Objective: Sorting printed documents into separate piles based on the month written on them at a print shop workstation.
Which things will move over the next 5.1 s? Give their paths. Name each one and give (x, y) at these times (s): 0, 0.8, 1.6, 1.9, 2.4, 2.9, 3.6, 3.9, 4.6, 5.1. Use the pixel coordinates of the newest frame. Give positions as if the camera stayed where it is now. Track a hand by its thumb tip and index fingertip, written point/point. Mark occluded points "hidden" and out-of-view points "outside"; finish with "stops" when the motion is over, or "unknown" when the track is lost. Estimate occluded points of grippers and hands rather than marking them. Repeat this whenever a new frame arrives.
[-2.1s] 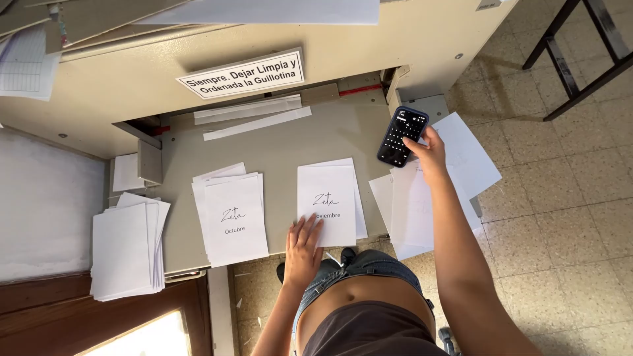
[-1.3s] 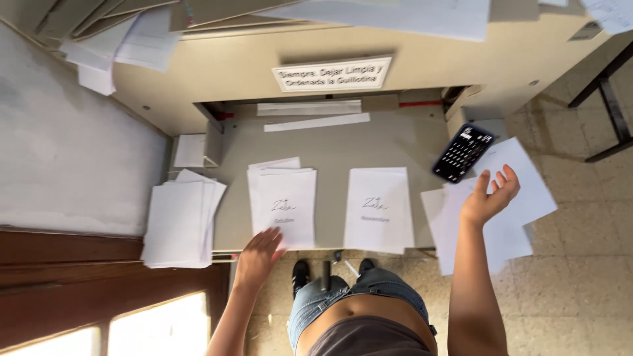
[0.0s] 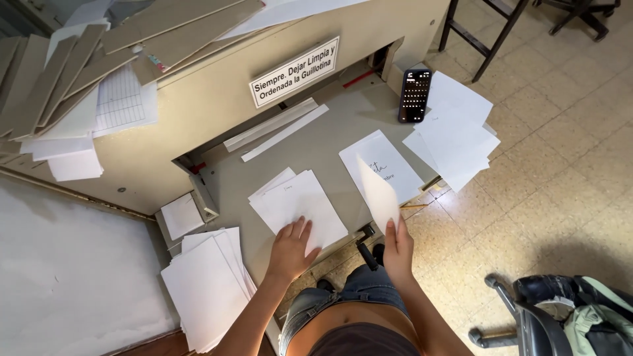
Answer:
white sheets with 'Zeta Octubre' cover: (379, 196) (402, 196) (404, 189) (402, 194) (440, 196) (322, 212) (318, 226) (336, 206) (384, 191) (382, 192)
left hand: (320, 251)/(310, 224) (343, 238)/(346, 226) (345, 239)/(346, 225) (341, 238)/(346, 226) (329, 241)/(336, 211) (302, 256)/(308, 252) (305, 258)/(311, 252) (326, 252)/(312, 228) (347, 244)/(348, 224) (347, 241)/(347, 228)
right hand: (392, 226)/(394, 208) (410, 222)/(416, 205) (414, 210)/(416, 196) (416, 214)/(419, 201) (440, 212)/(448, 201) (345, 238)/(315, 229) (331, 268)/(313, 243) (362, 221)/(355, 211) (400, 203)/(398, 207) (399, 204)/(396, 208)

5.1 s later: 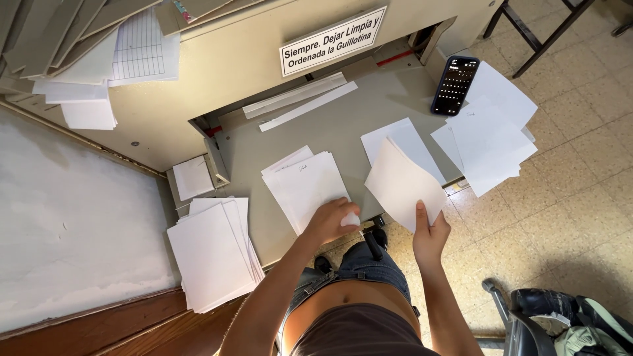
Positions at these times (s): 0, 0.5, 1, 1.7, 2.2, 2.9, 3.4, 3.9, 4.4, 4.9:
white sheets with 'Zeta Octubre' cover: (404, 185) (372, 185) (322, 210) (415, 191) (379, 179) (389, 148) (386, 160) (334, 209) (342, 201) (407, 163)
left hand: (357, 228)/(359, 215) (325, 233)/(326, 207) (329, 239)/(325, 233) (357, 222)/(360, 215) (319, 228)/(323, 227) (326, 239)/(331, 231) (316, 236)/(322, 234) (327, 236)/(333, 237) (330, 232)/(332, 230) (335, 238)/(330, 218)
right hand: (419, 202)/(416, 205) (381, 219)/(368, 199) (345, 229)/(323, 221) (430, 214)/(433, 207) (396, 213)/(393, 195) (411, 184)/(412, 174) (408, 198)/(411, 182) (349, 235)/(329, 222) (364, 226)/(343, 215) (423, 177)/(422, 168)

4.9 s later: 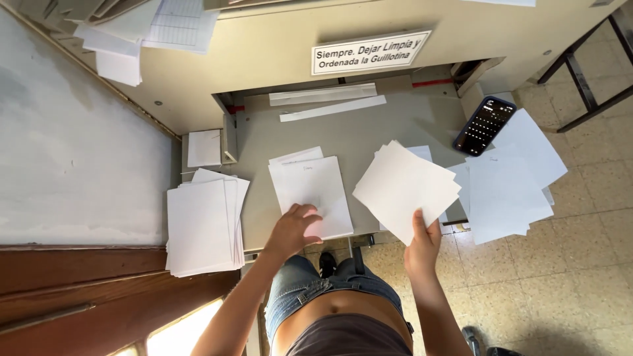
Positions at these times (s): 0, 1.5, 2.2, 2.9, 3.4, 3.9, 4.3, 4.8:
white sheets with 'Zeta Octubre' cover: (407, 190) (331, 203) (346, 187) (369, 178) (362, 177) (399, 168) (332, 201) (371, 175)
left hand: (319, 242)/(320, 221) (337, 244)/(337, 240) (312, 233)/(308, 234) (326, 242)/(319, 225) (320, 243)/(319, 228) (318, 218)/(319, 219) (337, 230)/(336, 230) (311, 243)/(317, 227)
right hand: (418, 208)/(421, 198) (346, 223)/(336, 210) (369, 211)/(366, 204) (386, 201)/(385, 202) (382, 201)/(377, 201) (403, 201)/(400, 199) (344, 232)/(331, 220) (385, 199)/(384, 207)

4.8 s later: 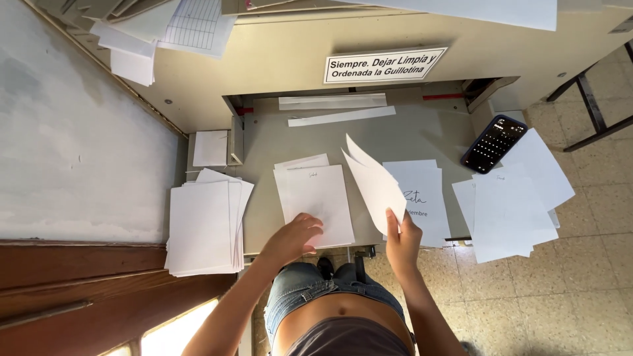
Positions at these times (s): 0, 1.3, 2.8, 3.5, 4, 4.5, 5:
white sheets with 'Zeta Octubre' cover: (377, 187) (375, 180) (341, 209) stops
left hand: (312, 251)/(319, 235) (309, 251)/(311, 234) (324, 240)/(330, 233) (321, 243)/(319, 249) stops
right hand: (390, 212)/(388, 220) (386, 209)/(388, 201) (348, 235)/(334, 230) (512, 146)/(482, 154) (494, 159)/(520, 158) (470, 143)/(513, 143) (466, 147)/(519, 154)

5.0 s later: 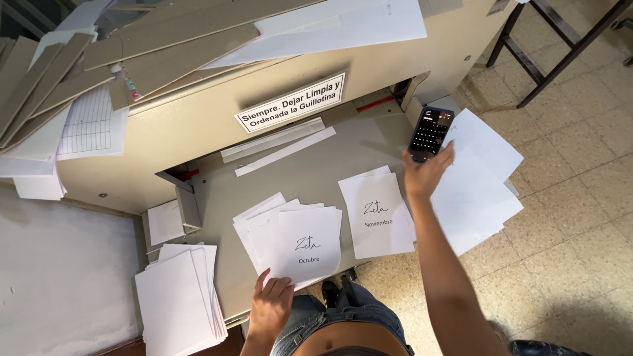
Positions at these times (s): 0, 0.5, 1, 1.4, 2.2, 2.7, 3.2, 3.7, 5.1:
white sheets with 'Zeta Octubre' cover: (307, 246) (306, 244) (306, 244) (308, 206) (347, 193) (320, 208) (298, 255) (324, 214) (315, 220)
left hand: (292, 285)/(292, 291) (288, 282)/(291, 286) (284, 285)/(288, 284) (290, 294)/(288, 298) (287, 301)/(287, 301) (286, 302)/(290, 304) (297, 292)/(298, 292) (291, 294)/(285, 276) (297, 291)/(296, 280)
right hand: (404, 148)/(454, 141) (305, 281)/(306, 278) (324, 262)/(298, 260) (347, 242)/(339, 226) (377, 239)/(378, 228) (369, 246)/(357, 241) (310, 294)/(301, 279) (345, 238)/(346, 235) (333, 239)/(332, 239)

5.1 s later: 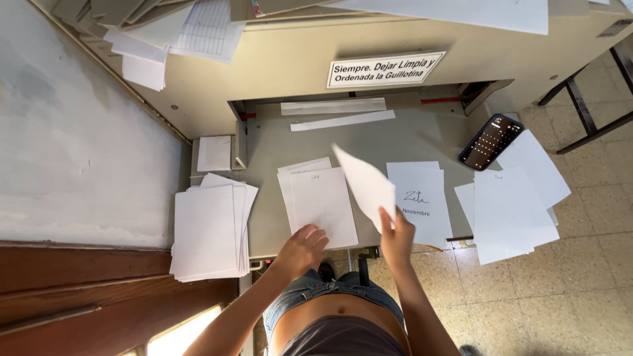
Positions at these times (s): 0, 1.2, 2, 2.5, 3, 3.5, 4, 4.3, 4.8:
white sheets with 'Zeta Octubre' cover: (367, 187) (371, 184) (364, 196) (377, 187) (383, 181) (375, 181) (381, 180) (393, 173) (334, 218)
left hand: (325, 250)/(328, 239) (322, 252)/(322, 238) (324, 260)/(323, 249) (319, 267)/(322, 246) (326, 256)/(320, 252) (357, 258)/(365, 249) (358, 262)/(362, 253) (334, 244)/(350, 228) (325, 247)/(326, 255)
right hand: (381, 208)/(377, 209) (383, 207)/(383, 219) (382, 215)/(375, 221) (391, 209)/(387, 207) (399, 205)/(398, 201) (392, 199)/(385, 208) (399, 201)/(391, 205) (404, 198)/(398, 206) (334, 258)/(331, 239)

